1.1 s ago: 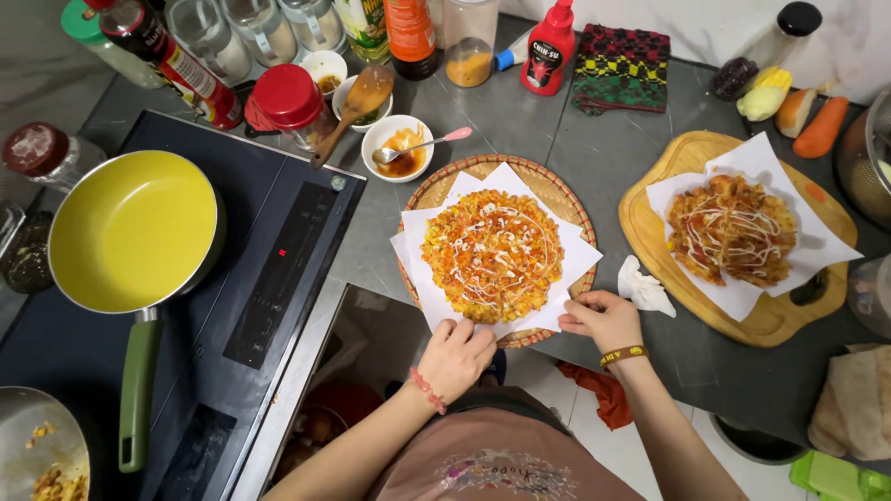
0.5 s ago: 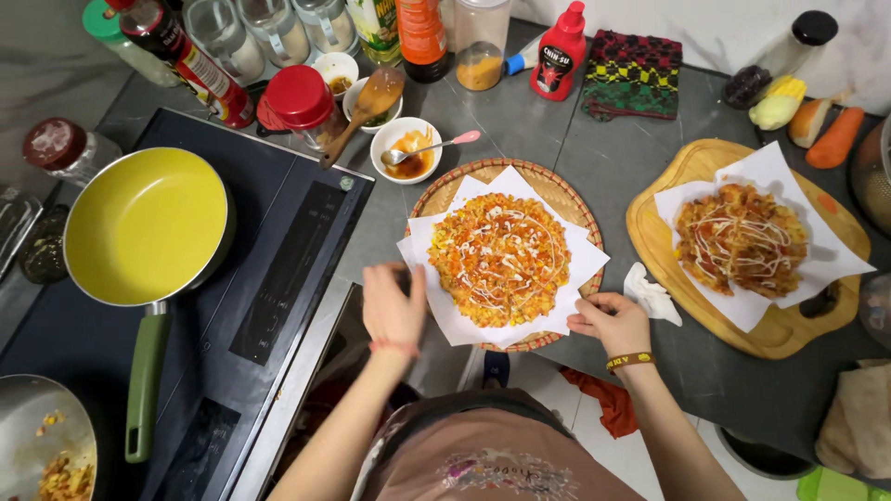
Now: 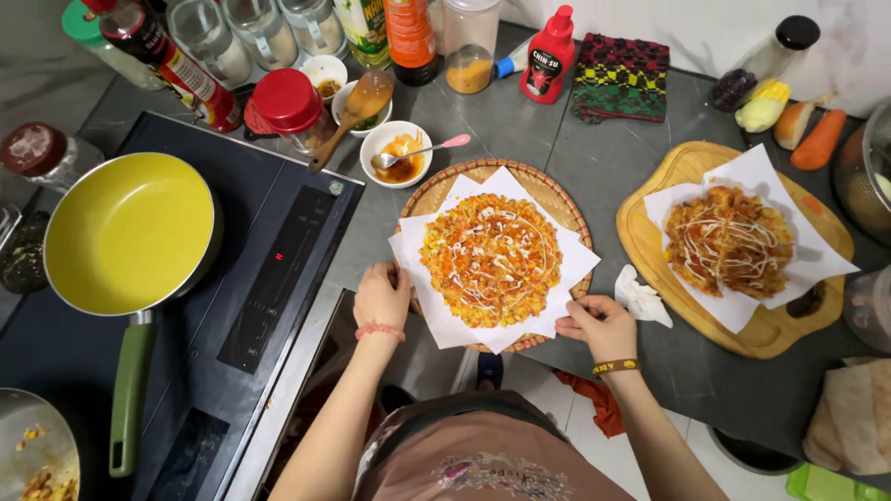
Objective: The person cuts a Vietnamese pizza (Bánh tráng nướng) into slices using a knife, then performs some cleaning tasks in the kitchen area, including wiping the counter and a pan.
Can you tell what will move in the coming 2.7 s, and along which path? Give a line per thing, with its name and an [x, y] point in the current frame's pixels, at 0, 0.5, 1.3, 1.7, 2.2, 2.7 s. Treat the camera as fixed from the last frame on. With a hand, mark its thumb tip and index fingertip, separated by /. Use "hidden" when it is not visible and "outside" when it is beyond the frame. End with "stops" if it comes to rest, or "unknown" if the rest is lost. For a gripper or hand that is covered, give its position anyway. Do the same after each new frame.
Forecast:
folded white paper strip: [397, 249] [396, 240] [402, 247] [395, 241] [327, 250] [441, 359]
left hand: [405, 273]/[397, 279] [401, 262]/[392, 266] [396, 240]/[389, 240] [380, 236]/[374, 236] [255, 268]/[246, 262] [358, 330]/[354, 328]
right hand: [569, 302]/[573, 303] [568, 295]/[573, 297] [586, 277]/[592, 268] [593, 278]/[598, 270] [569, 277]/[568, 267] [534, 329]/[506, 323]

